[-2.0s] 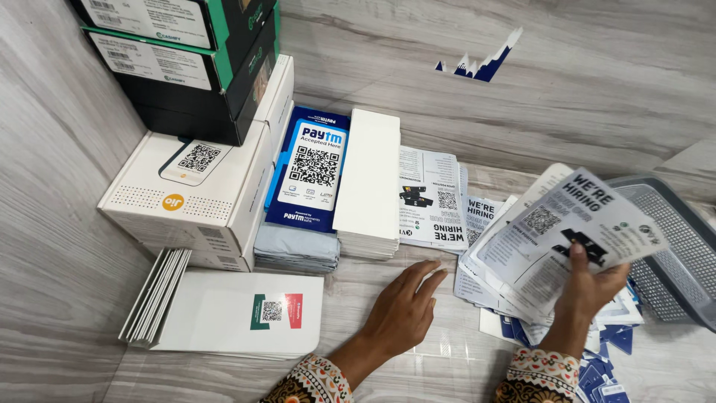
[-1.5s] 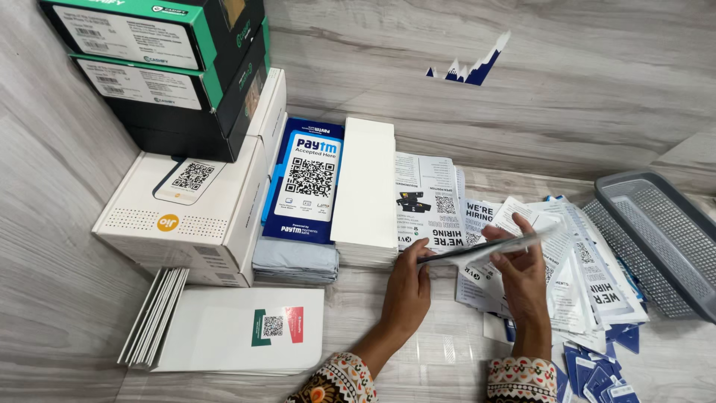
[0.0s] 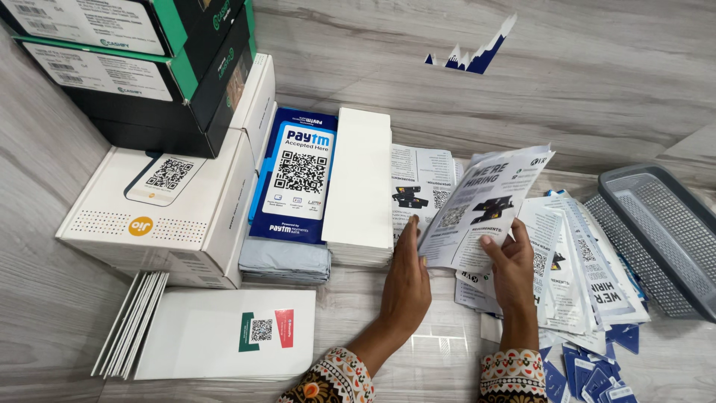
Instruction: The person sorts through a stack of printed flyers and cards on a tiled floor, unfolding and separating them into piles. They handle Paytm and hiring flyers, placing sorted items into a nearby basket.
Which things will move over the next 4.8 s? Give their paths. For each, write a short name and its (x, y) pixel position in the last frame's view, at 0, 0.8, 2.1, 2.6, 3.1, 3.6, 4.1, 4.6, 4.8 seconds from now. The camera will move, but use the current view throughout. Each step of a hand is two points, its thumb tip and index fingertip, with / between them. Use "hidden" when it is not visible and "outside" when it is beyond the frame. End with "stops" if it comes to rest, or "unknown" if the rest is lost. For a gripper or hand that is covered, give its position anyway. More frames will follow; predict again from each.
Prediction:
bunch of hiring flyers: (483, 208) (422, 194) (427, 190) (426, 187) (426, 190) (426, 199) stops
bunch of hiring flyers: (531, 257) (531, 257) (531, 257) (531, 257) (531, 257) (501, 219) (505, 233) (580, 211) (591, 211)
left hand: (424, 258)/(412, 220) (420, 285)/(420, 262) (425, 281)/(420, 256) (425, 282)/(423, 256) (426, 282)/(423, 253) (429, 281)/(424, 255) (432, 278)/(428, 253) (435, 274)/(428, 251) (444, 272)/(435, 234)
right hand: (482, 238)/(493, 216) (448, 212)/(465, 198) (469, 186)/(476, 163) (460, 174)/(471, 160) (457, 177)/(468, 163) (510, 214)/(546, 207) (502, 236)/(546, 229) (586, 228)/(601, 217) (587, 230)/(619, 215)

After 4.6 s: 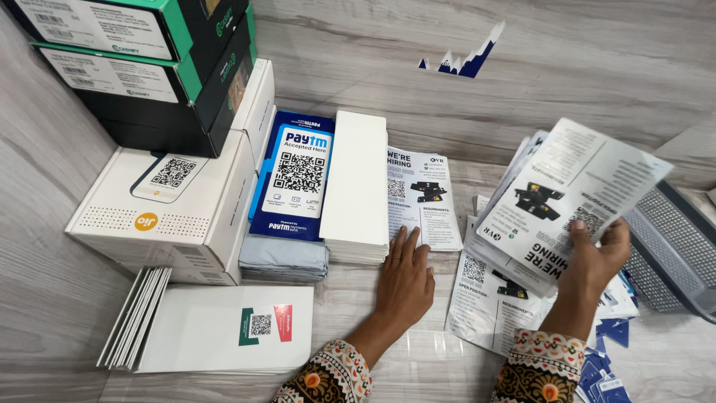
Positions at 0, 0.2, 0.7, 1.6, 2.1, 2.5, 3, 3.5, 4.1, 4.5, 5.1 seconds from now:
bunch of hiring flyers: (565, 204) (573, 203) (485, 231) (429, 192) (416, 186) (405, 191) (405, 197) (405, 197) (405, 197) (405, 197) hidden
bunch of hiring flyers: (492, 302) (492, 302) (492, 302) (492, 302) (492, 302) (492, 302) (495, 273) (505, 278) (490, 227) (455, 205) (416, 193)
left hand: (431, 269)/(424, 247) (439, 265)/(430, 229) (426, 258)/(409, 222) (424, 260)/(414, 222) (425, 260)/(414, 224) (426, 265)/(421, 228) (455, 306)/(455, 284) (444, 290)/(453, 272) (429, 265)/(416, 233) (419, 261)/(401, 223) (422, 266)/(412, 226)
right hand: (574, 223)/(589, 212) (574, 223)/(604, 209) (491, 248)/(498, 236) (456, 215)/(471, 200) (442, 209)/(464, 194) (468, 210)/(489, 198) (497, 259)/(544, 254) (532, 258)/(562, 244) (504, 227)/(529, 202) (472, 232)/(483, 207) (447, 211)/(464, 192)

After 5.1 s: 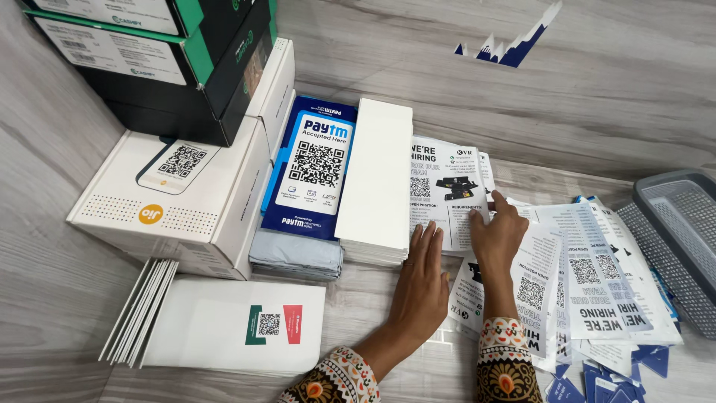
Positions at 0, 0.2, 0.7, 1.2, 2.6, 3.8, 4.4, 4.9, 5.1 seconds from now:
bunch of hiring flyers: (524, 291) (524, 291) (517, 277) (528, 288) (452, 197) stops
left hand: (446, 275)/(438, 231) (448, 277)/(441, 237) (469, 298)/(466, 280) (470, 303)/(469, 288) (445, 277)/(449, 238) (448, 279)/(453, 241) stops
right hand: (474, 214)/(495, 194) (467, 215)/(479, 201) (534, 249)/(578, 247) (531, 268)/(564, 258) (457, 226)/(487, 172) (483, 200)/(499, 185) (492, 203)/(497, 187) (535, 251)/(593, 247) (529, 255)/(575, 254)

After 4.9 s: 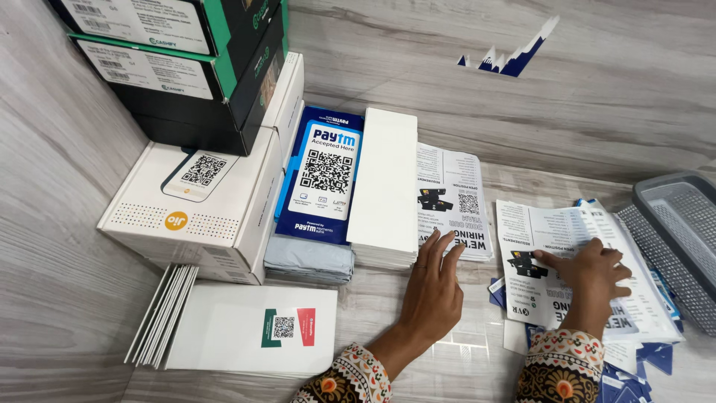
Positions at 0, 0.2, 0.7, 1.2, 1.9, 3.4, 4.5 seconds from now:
bunch of hiring flyers: (543, 265) (538, 270) (541, 286) (574, 276) (537, 282) (463, 200) (452, 199)
bunch of hiring flyers: hidden hidden hidden hidden (574, 269) (574, 269) (548, 270)
left hand: (453, 281)/(459, 247) (453, 279)/(460, 247) (452, 282)/(459, 248) (470, 306)/(455, 240) (457, 266)/(447, 227) (459, 265)/(443, 222) (458, 270)/(457, 232)
right hand: (536, 254)/(592, 249) (530, 258)/(575, 256) (546, 271)/(597, 256) (586, 269)/(619, 235) (508, 260)/(512, 233) (483, 228)/(500, 209) (556, 256)/(622, 261)

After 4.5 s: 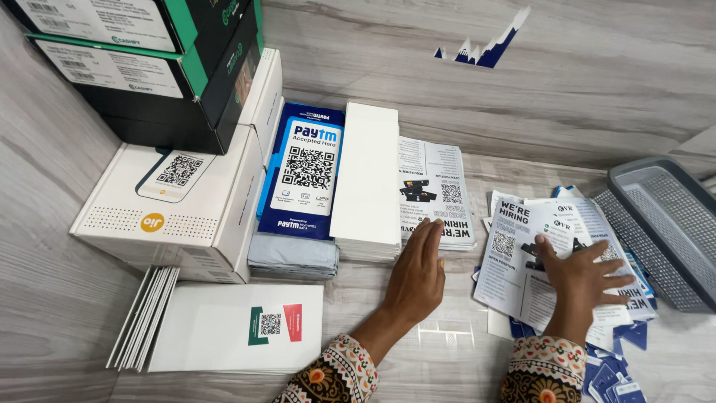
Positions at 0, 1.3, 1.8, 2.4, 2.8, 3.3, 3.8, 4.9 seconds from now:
bunch of hiring flyers: (528, 257) (543, 282) (491, 267) (481, 219) (435, 191) (429, 192) stops
bunch of hiring flyers: hidden hidden (524, 221) (524, 221) (524, 221) (511, 219) (529, 244) (547, 252)
left hand: (441, 261)/(439, 224) (444, 277)/(437, 233) (434, 262)/(423, 231) (436, 261)/(417, 218) (445, 271)/(443, 234) (445, 273)/(439, 244) (443, 275)/(437, 247) (453, 270)/(424, 220)
right hand: (537, 243)/(600, 246) (532, 258)/(539, 236) (489, 257)/(496, 233) (478, 234)/(495, 212) (457, 212)/(474, 194) (486, 203)/(508, 195) (532, 247)/(584, 253) (533, 252)/(545, 224)

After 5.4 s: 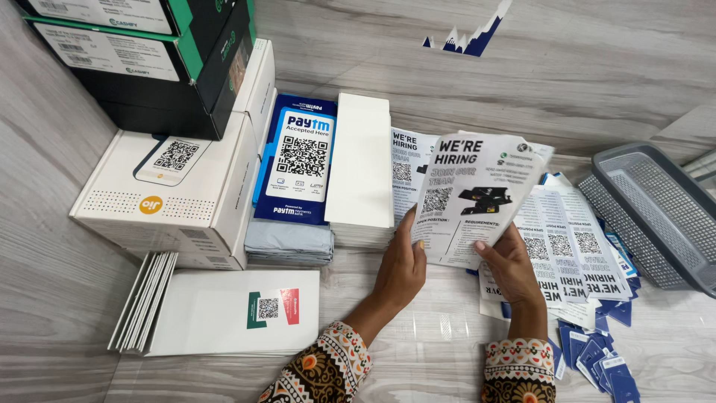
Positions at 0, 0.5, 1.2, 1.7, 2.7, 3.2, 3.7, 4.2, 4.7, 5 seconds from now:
bunch of hiring flyers: (475, 201) (468, 173) (425, 173) (427, 173) (430, 180) (430, 180) (430, 180) (430, 180) (430, 180) hidden
bunch of hiring flyers: (543, 249) (543, 249) (543, 249) (543, 249) (521, 253) (528, 253) (498, 260) (479, 275) (460, 200) (427, 180)
left hand: (421, 245)/(413, 207) (434, 248)/(407, 204) (436, 256)/(428, 216) (428, 256)/(424, 235) (432, 255)/(430, 239) (440, 255)/(439, 235) (427, 247)/(418, 208) (438, 257)/(410, 207) (432, 248)/(415, 208) (433, 250)/(429, 210)
right hand: (474, 245)/(483, 212) (481, 224)/(488, 201) (457, 198)/(466, 185) (456, 190)/(468, 175) (526, 256)/(563, 252) (542, 242)/(571, 240) (486, 241)/(500, 199) (482, 230)/(492, 206) (475, 222)/(481, 207) (452, 206)/(469, 190)

